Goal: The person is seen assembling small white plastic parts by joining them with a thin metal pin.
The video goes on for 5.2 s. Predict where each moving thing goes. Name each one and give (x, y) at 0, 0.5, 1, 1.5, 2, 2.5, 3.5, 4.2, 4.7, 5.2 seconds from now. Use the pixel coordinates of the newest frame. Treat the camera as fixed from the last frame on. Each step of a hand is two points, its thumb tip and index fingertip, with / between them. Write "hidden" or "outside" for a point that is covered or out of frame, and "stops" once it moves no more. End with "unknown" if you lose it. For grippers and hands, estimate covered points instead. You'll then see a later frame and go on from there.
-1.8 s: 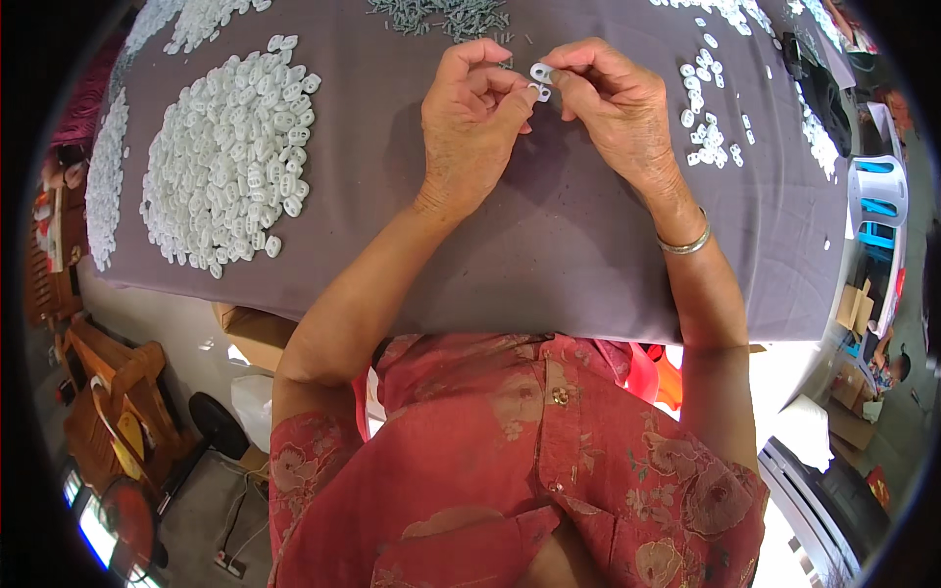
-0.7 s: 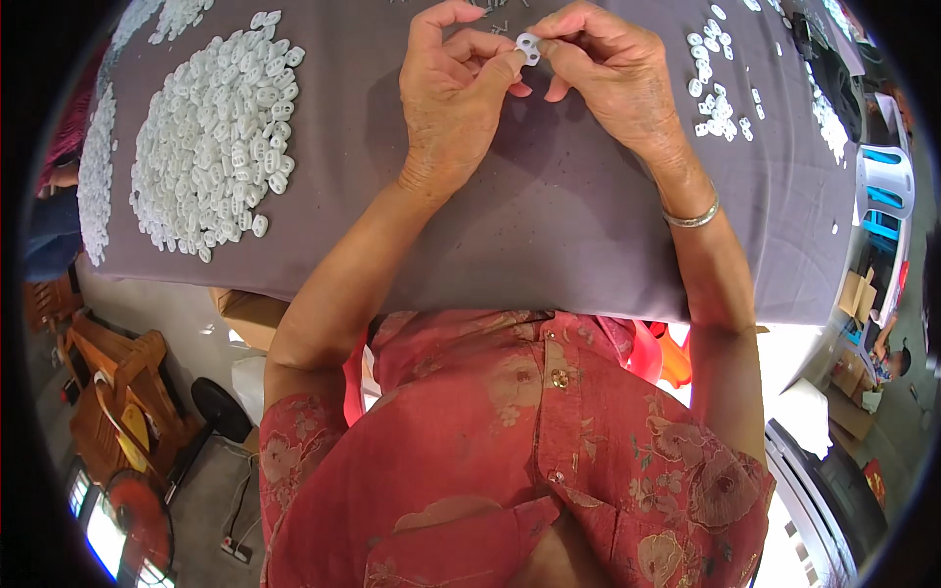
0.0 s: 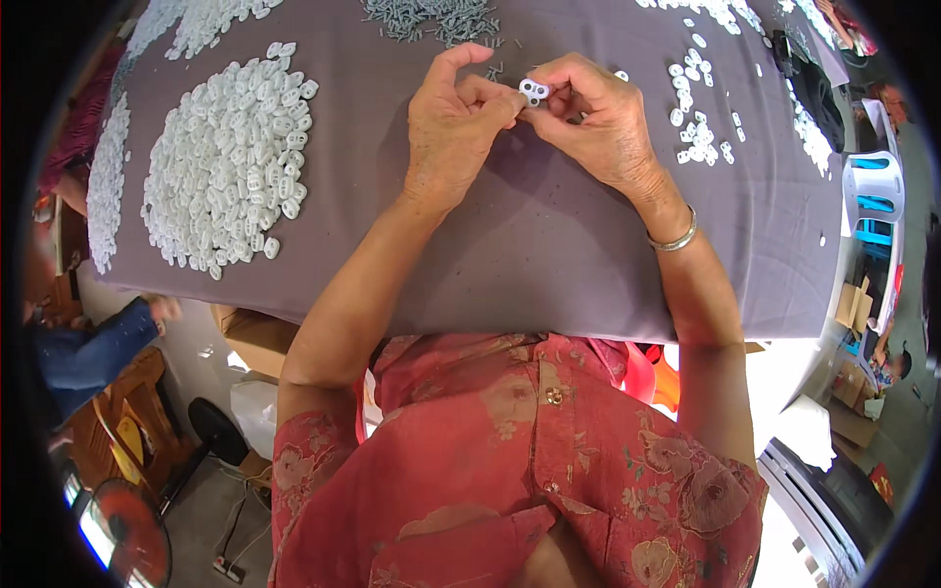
white oval plastic shell: (534, 90) (542, 95) (535, 102) (535, 102) (543, 111) (568, 97) (617, 45) (568, 92) (540, 75) (522, 63)
small white two-hole plastic insert: (532, 101) (537, 107) (532, 113) (532, 114) (542, 123) (571, 108) (589, 105) (535, 150) stops
left hand: (515, 97)/(488, 60) (516, 95)/(511, 61) (525, 101)/(512, 61) (527, 104)/(508, 62) (537, 113)/(518, 71) (556, 95)/(549, 62) (578, 97)/(548, 39) (555, 108)/(551, 68) (529, 78)/(532, 63) (508, 66)/(504, 52)
right hand: (537, 106)/(537, 84) (543, 111)/(545, 88) (537, 116)/(535, 90) (526, 122)/(538, 88) (525, 133)/(548, 108) (542, 120)/(570, 96) (627, 50)/(611, 63) (581, 83)/(579, 101) (586, 61)/(589, 53) (585, 65)/(584, 66)

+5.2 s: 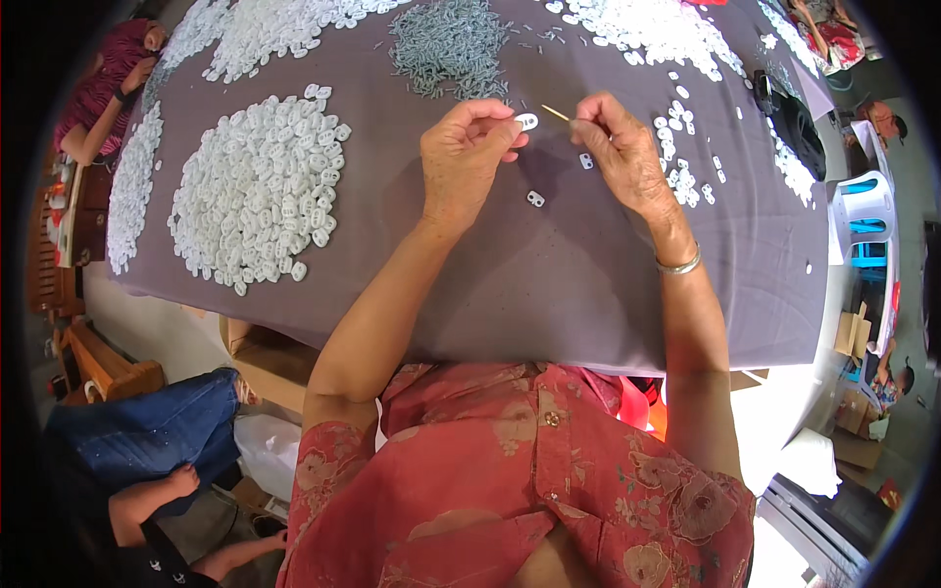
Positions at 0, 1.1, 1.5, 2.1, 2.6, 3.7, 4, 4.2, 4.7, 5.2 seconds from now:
white oval plastic shell: (525, 122) (518, 120) (519, 124) (519, 129) (514, 125) (525, 141) (515, 127) (514, 126) (523, 136) (520, 137)
thin metal pin: (559, 115) (537, 135) (535, 137) (532, 143) (539, 136) (542, 150) (542, 143) (536, 143) (541, 145) (528, 168)
left hand: (513, 125)/(511, 113) (504, 123)/(499, 113) (509, 130)/(504, 117) (512, 131)/(515, 116) (504, 125)/(510, 118) (514, 137)/(519, 130) (503, 125)/(505, 121) (503, 124)/(506, 122) (513, 132)/(515, 129) (514, 135)/(516, 129)
right hand: (578, 123)/(578, 124) (554, 146)/(547, 141) (550, 148)/(541, 138) (565, 148)/(547, 136) (568, 149)/(557, 139) (560, 158)/(544, 141) (565, 153)/(551, 140) (556, 152)/(546, 138) (556, 154)/(543, 138) (559, 165)/(542, 156)

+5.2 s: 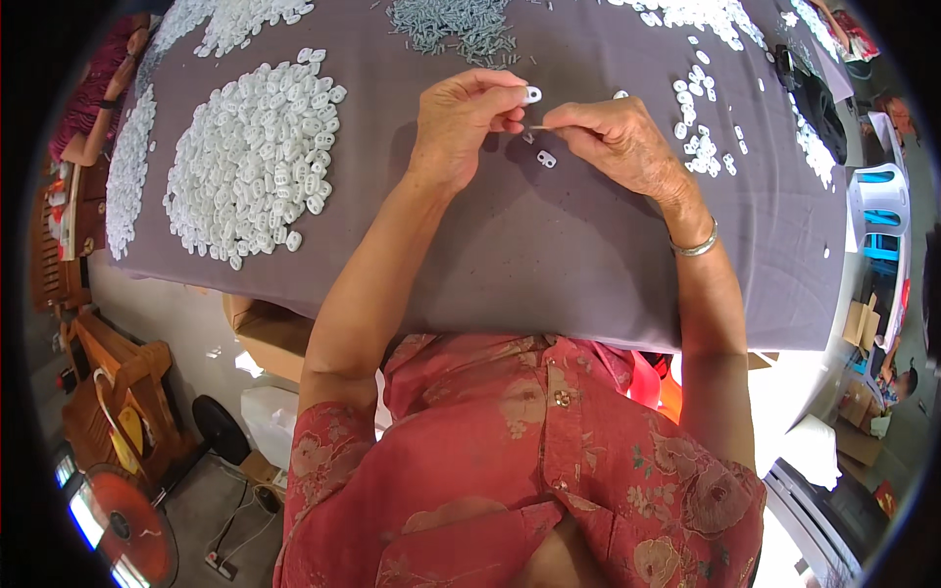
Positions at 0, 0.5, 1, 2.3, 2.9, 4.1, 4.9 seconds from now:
white oval plastic shell: (531, 94) (524, 83) (529, 83) (520, 80) (522, 82) (520, 115) (520, 115)
small white two-hole plastic insert: (545, 159) (545, 159) (545, 159) (545, 159) (545, 159) (550, 131) (548, 119)
thin metal pin: (540, 128) (552, 115) (563, 103) (547, 112) (565, 109) hidden hidden
left hand: (524, 91)/(527, 86) (516, 80)/(515, 78) (518, 81)/(521, 74) (509, 80)/(510, 72) (507, 78)/(509, 71) (509, 95)/(513, 85) (538, 115)/(543, 88)
right hand: (573, 125)/(555, 115) (574, 122)/(563, 113) (585, 108)/(580, 102) (569, 114)/(567, 108) (586, 110)/(583, 105) (568, 133)/(561, 125) (564, 121)/(555, 121)

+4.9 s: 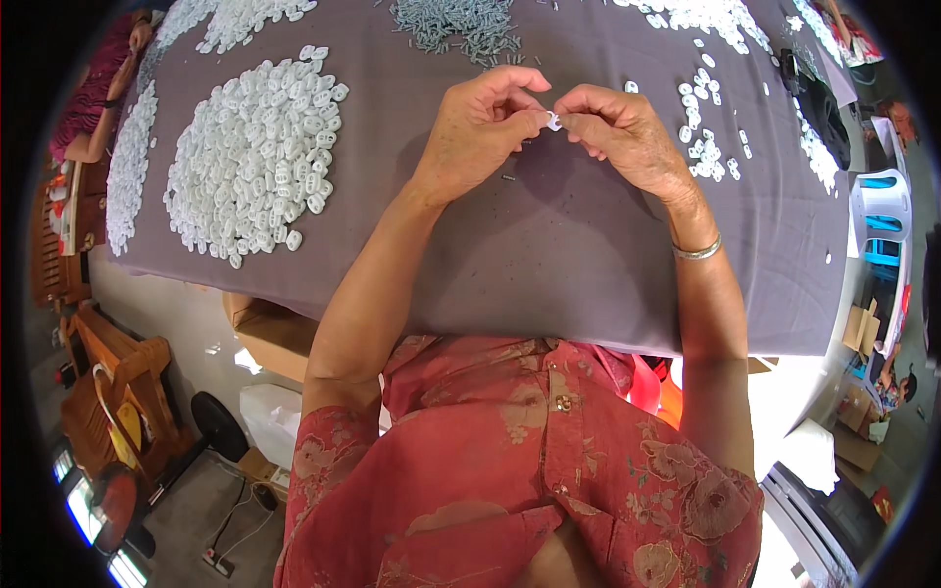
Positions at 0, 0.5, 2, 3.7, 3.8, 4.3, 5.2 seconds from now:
small white two-hole plastic insert: (553, 121) (552, 114) (529, 86) (556, 114) (555, 114) (559, 113) (565, 121)
left hand: (542, 116)/(547, 89) (548, 115)/(541, 75) (515, 82)/(519, 74) (553, 116)/(543, 82) (553, 114)/(541, 82) (555, 113)/(527, 83) (559, 118)/(530, 92)
right hand: (568, 123)/(559, 122) (566, 112)/(561, 114) (555, 118)/(549, 119) (574, 102)/(564, 91) (573, 101)/(563, 92) (572, 100)/(565, 95) (581, 109)/(574, 109)

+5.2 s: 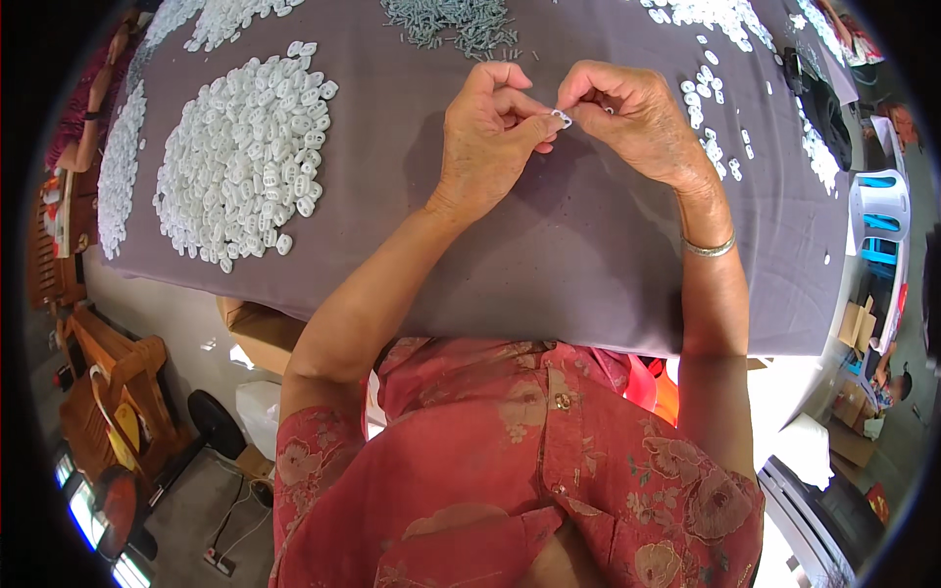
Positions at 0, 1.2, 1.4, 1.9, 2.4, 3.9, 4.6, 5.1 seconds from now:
small white two-hole plastic insert: (562, 119) (541, 95) (550, 100) (552, 100) (543, 91) (536, 94) (533, 85) (536, 86)
left hand: (556, 115)/(526, 88) (538, 94)/(516, 72) (544, 97)/(523, 74) (545, 99)/(523, 74) (536, 94)/(512, 69) (534, 94)/(507, 74) (529, 87)/(504, 69) (530, 88)/(507, 66)
right hand: (578, 106)/(572, 106) (610, 166)/(617, 164) (605, 182)/(618, 179) (590, 81)/(585, 79) (561, 69)/(552, 67) (547, 79)/(541, 81) (555, 71)/(543, 69) (555, 72)/(544, 71)

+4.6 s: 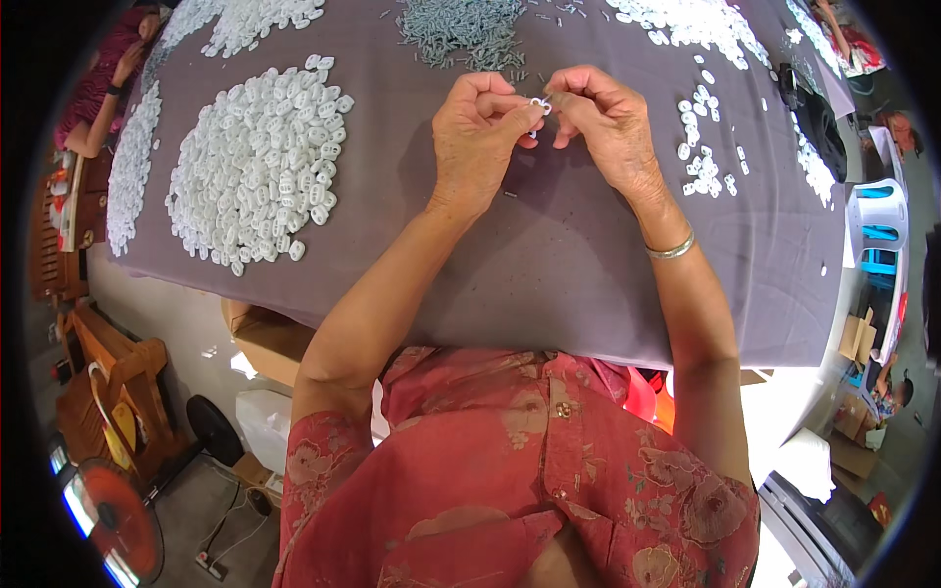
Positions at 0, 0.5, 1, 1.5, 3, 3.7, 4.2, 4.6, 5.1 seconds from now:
small white two-hole plastic insert: (540, 106) (543, 107) (548, 116) (548, 116) (546, 113) (543, 114) (549, 111) (542, 106) (495, 80)
left hand: (536, 107)/(513, 90) (537, 109)/(516, 87) (544, 115)/(524, 95) (544, 115)/(525, 96) (543, 114)/(522, 95) (540, 114)/(520, 97) (544, 111)/(525, 99) (537, 107)/(517, 93) (487, 82)/(470, 69)
right hand: (561, 93)/(549, 90) (561, 93)/(550, 93) (557, 102)/(555, 105) (563, 104)/(558, 108) (558, 95)/(551, 102) (553, 96)/(550, 106) (570, 85)/(556, 102) (566, 87)/(551, 99) (584, 124)/(585, 126)

